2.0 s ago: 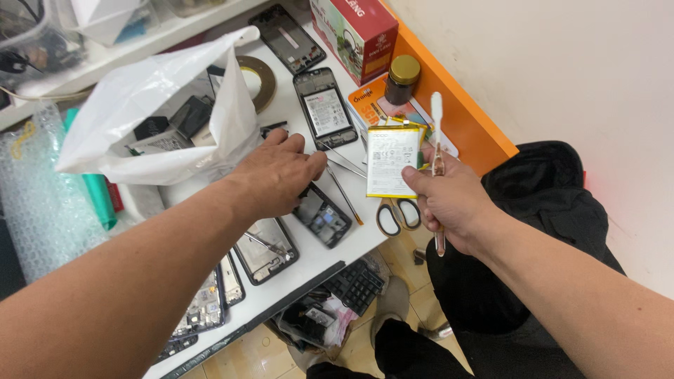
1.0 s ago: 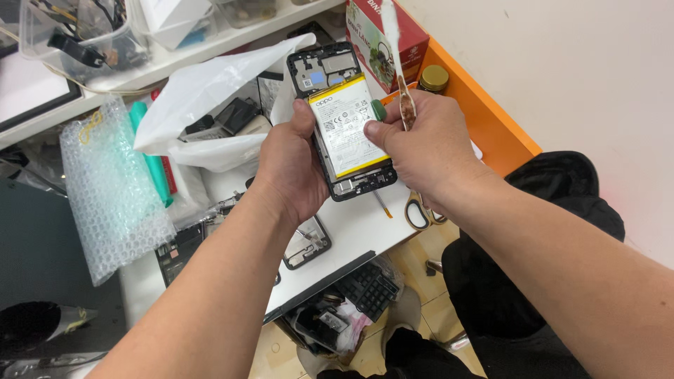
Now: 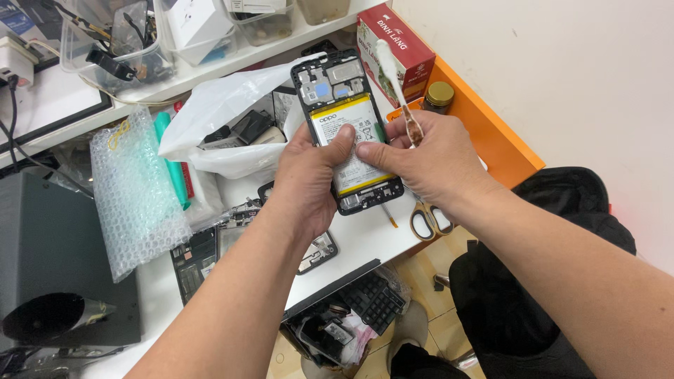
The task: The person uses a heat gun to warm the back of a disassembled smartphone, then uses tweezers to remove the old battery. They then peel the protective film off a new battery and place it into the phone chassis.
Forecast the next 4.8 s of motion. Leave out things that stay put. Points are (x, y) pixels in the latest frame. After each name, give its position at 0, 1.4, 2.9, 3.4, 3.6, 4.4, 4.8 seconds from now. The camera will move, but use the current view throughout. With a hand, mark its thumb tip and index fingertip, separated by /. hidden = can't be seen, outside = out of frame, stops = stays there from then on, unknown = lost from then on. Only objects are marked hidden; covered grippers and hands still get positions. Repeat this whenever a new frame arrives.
white OPPO battery with yellow edges: (351, 143) (363, 150) (366, 184) (368, 176) (369, 176) (381, 164) (430, 136)
white toothbrush with clear handle: (412, 126) (418, 121) (429, 151) (417, 156) (416, 148) (404, 147) (441, 188)
black phone chassis with blue patch: (347, 132) (359, 140) (363, 174) (366, 165) (366, 165) (366, 164) (343, 201)
left hand: (346, 128)/(347, 111) (351, 148)/(359, 143) (358, 176)/(357, 173) (359, 171)/(357, 167) (361, 173)/(357, 168) (354, 166)/(368, 169) (337, 203)/(330, 213)
right hand: (366, 150)/(381, 142) (379, 141)/(388, 150) (402, 156)/(401, 174) (387, 177)/(389, 178) (385, 168)/(391, 163) (409, 153)/(416, 142) (416, 148)/(416, 153)

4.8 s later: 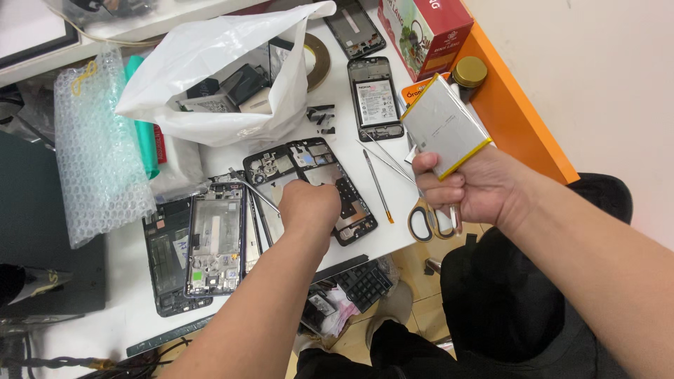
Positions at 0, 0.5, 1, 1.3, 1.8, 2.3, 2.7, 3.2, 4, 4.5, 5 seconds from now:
white OPPO battery with yellow edges: (444, 126) (425, 152) (415, 146) (414, 145) (417, 141) (386, 123) (383, 131) (359, 164) (337, 167) (323, 156) (325, 144)
white toothbrush with clear handle: (448, 189) (460, 127) (447, 125) (455, 124) (461, 114) (466, 96) (490, 116) (454, 134) (414, 144) (404, 130) (399, 140)
black phone chassis with blue patch: (333, 191) (336, 179) (326, 173) (325, 189) (339, 185) (333, 265) stops
left hand: (328, 189)/(320, 197) (342, 196)/(335, 180) (337, 190)/(332, 167) (331, 199)/(323, 187) (353, 197)/(328, 187) (425, 160)/(421, 130) (397, 145)/(394, 115) (280, 85)/(392, 122) (303, 120)/(382, 137) (282, 119)/(360, 127) (281, 113)/(353, 112)
right hand: (426, 138)/(425, 144) (451, 138)/(459, 125) (431, 145)/(447, 131) (436, 140)/(449, 127) (439, 126)/(443, 135) (422, 121)/(419, 130) (443, 105)/(440, 121) (466, 124)/(457, 152) (389, 150)/(416, 153) (399, 142)/(417, 143) (403, 139)/(423, 148)

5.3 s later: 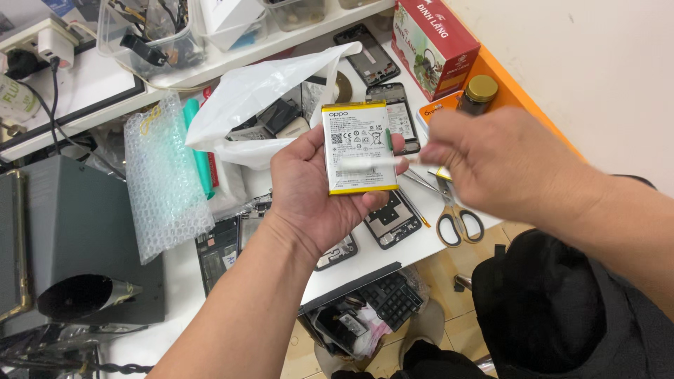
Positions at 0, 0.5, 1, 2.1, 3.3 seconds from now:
white OPPO battery with yellow edges: (359, 147) (360, 151) (357, 151) (387, 176) (366, 176)
white toothbrush with clear handle: (419, 159) (404, 183) (435, 151) (436, 100) (451, 118)
left hand: (326, 124)/(384, 116) (329, 125)/(387, 117) (311, 123)/(375, 119) (351, 120)/(414, 143) (379, 147)/(388, 130)
right hand: (424, 147)/(446, 154) (427, 161)/(433, 161) (449, 146)/(461, 157) (414, 118)/(414, 126) (461, 115)/(442, 143)

